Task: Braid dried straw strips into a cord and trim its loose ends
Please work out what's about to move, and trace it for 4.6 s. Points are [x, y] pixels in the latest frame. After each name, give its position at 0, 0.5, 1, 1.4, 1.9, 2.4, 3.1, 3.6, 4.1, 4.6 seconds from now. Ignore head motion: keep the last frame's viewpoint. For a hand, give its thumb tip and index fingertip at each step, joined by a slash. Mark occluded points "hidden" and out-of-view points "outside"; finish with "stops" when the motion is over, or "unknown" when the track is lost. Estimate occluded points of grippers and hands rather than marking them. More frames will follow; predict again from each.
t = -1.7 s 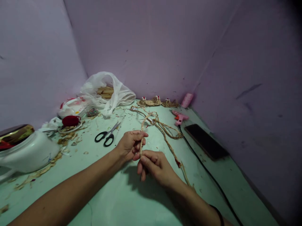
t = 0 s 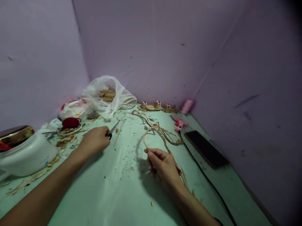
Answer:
black-handled scissors: [111, 131] [126, 136] [134, 144] [136, 140] [141, 152] [139, 153] [135, 143] [134, 142] [137, 150] [136, 153]
left hand: [107, 140]/[110, 136] [122, 141]/[125, 136] [131, 144]/[131, 145] [135, 149]/[138, 140] [131, 160]/[143, 147] [127, 158]/[142, 148] [127, 152]/[138, 147] [129, 152]/[135, 143] [122, 158]/[141, 147] [123, 158]/[141, 153]
right hand: [147, 151]/[145, 152] [149, 149]/[147, 150] [150, 148]/[147, 150] [151, 149]/[147, 149] [153, 155]/[150, 150] [150, 158]/[149, 156] [151, 151]/[151, 155] [147, 152]/[146, 156] [148, 156]/[144, 153] [148, 157]/[146, 158]

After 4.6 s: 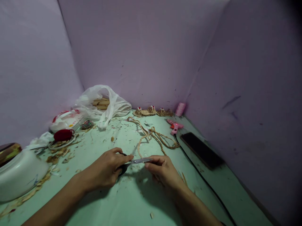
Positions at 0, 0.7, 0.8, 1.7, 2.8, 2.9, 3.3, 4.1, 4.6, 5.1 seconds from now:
black-handled scissors: [131, 162] [103, 151] [112, 145] [100, 155] [100, 155] [100, 155] [100, 155] [100, 155] [100, 155] [102, 152]
braided straw cord: [141, 156] [140, 162] [139, 164] [132, 152] [139, 143] [138, 150] [135, 162] [133, 160] [137, 161] [138, 158]
left hand: [118, 168]/[136, 161] [102, 153]/[98, 158] [113, 147]/[108, 154] [137, 138]/[136, 141] [124, 83]/[128, 82] [129, 98]/[129, 95] [138, 155]/[135, 161] [134, 149]/[131, 152] [139, 153]/[136, 156] [103, 154]/[102, 153]
right hand: [143, 165]/[142, 166] [139, 172]/[137, 160] [138, 175]/[136, 161] [140, 167]/[138, 158] [139, 160]/[137, 159] [138, 160]/[137, 161] [131, 170]/[131, 171] [132, 170]/[131, 166] [134, 168]/[132, 165] [138, 165]/[138, 160]

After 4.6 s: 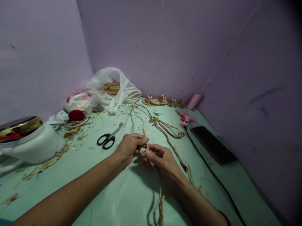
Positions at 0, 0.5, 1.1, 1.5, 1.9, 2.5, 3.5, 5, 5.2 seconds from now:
black-handled scissors: [110, 136] [113, 134] [115, 130] [133, 140] [147, 155] [149, 155] [146, 155] [140, 128] [138, 139]
braided straw cord: [147, 146] [149, 143] [152, 142] [158, 139] [160, 137] [158, 137] [158, 138] [148, 142] [157, 139]
left hand: [149, 139]/[146, 142] [113, 136]/[113, 136] [111, 136]/[114, 130] [134, 139]/[139, 140] [147, 156]/[155, 158] [146, 156]/[157, 154] [146, 154]/[155, 153] [147, 137]/[142, 129] [138, 148]/[141, 138]
right hand: [146, 152]/[142, 149] [150, 149]/[148, 146] [152, 148]/[153, 146] [156, 144]/[157, 142] [159, 142]/[159, 140] [159, 143]/[158, 141] [160, 143]/[158, 140] [149, 149]/[148, 150] [157, 144]/[155, 141]

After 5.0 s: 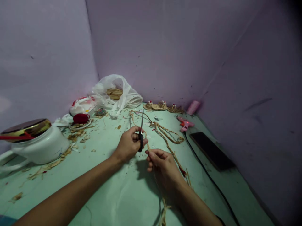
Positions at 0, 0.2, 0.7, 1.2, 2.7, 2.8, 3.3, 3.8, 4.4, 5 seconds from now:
black-handled scissors: [141, 132] [139, 142] [142, 149] [141, 149] [140, 153] [140, 153] [132, 137] [133, 132] [134, 131] [141, 144]
braided straw cord: [148, 146] [157, 143] [152, 143] [150, 144] [148, 147] [149, 147] [144, 153] [139, 157] [143, 151] [156, 144]
left hand: [147, 141]/[142, 133] [139, 152]/[141, 142] [134, 156]/[146, 144] [131, 153]/[144, 146] [130, 159]/[144, 151] [130, 159]/[144, 152] [139, 138]/[137, 138] [137, 140]/[134, 132] [143, 137]/[136, 130] [137, 153]/[142, 145]
right hand: [149, 153]/[147, 153] [156, 148]/[155, 146] [154, 153]/[151, 149] [153, 154]/[150, 154] [151, 158]/[147, 157] [152, 157]/[148, 157] [143, 162]/[144, 161] [140, 166]/[142, 167] [140, 156]/[140, 154] [157, 148]/[155, 145]

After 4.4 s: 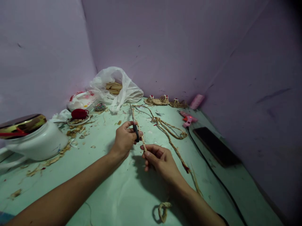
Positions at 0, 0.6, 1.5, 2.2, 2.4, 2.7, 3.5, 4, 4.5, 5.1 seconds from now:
black-handled scissors: [134, 126] [142, 139] [143, 148] [132, 132] [132, 133] [132, 128] [134, 131] [144, 144] [142, 146] [133, 129]
braided straw cord: [144, 146] [158, 140] [151, 146] [151, 144] [147, 143] [145, 146] [153, 141] [157, 142] [154, 145] [155, 141]
left hand: [144, 132]/[137, 125] [138, 149]/[143, 140] [131, 155]/[148, 146] [141, 136]/[136, 133] [141, 135]/[136, 133] [142, 134]/[135, 126] [138, 140]/[136, 131] [135, 154]/[146, 143] [131, 154]/[146, 144] [136, 138]/[136, 131]
right hand: [142, 152]/[141, 150] [159, 143]/[157, 141] [155, 153]/[153, 150] [154, 151]/[153, 149] [152, 148]/[148, 152] [147, 152]/[146, 156] [155, 148]/[152, 144] [160, 146]/[157, 144] [158, 149]/[154, 147] [159, 146]/[156, 146]

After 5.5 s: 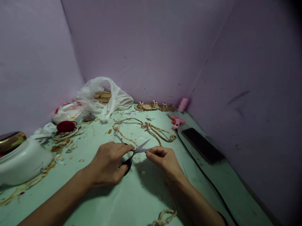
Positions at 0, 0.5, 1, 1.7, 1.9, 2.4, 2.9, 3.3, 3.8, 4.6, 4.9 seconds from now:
black-handled scissors: [133, 152] [132, 156] [132, 159] [126, 148] [120, 138] [133, 157] [132, 158] [116, 135] [116, 131] [130, 122] [134, 125]
braided straw cord: [145, 151] [144, 155] [144, 159] [145, 156] [144, 152] [143, 156] [143, 157] [143, 150] [135, 157] [146, 149] [146, 147]
left hand: [123, 163]/[134, 150] [118, 165]/[134, 152] [119, 163]/[135, 155] [116, 153]/[129, 147] [118, 149]/[123, 139] [121, 167]/[137, 152] [120, 165]/[137, 155] [123, 143]/[121, 137] [126, 134]/[119, 129] [140, 132]/[133, 121] [142, 132]/[135, 121]
right hand: [145, 154]/[146, 153] [147, 161]/[143, 158] [146, 165]/[147, 163] [147, 160]/[148, 159] [147, 157]/[148, 156] [145, 162]/[143, 159] [146, 163]/[143, 161] [145, 156]/[146, 155] [136, 168]/[140, 166] [144, 152]/[139, 155] [147, 152]/[140, 154]

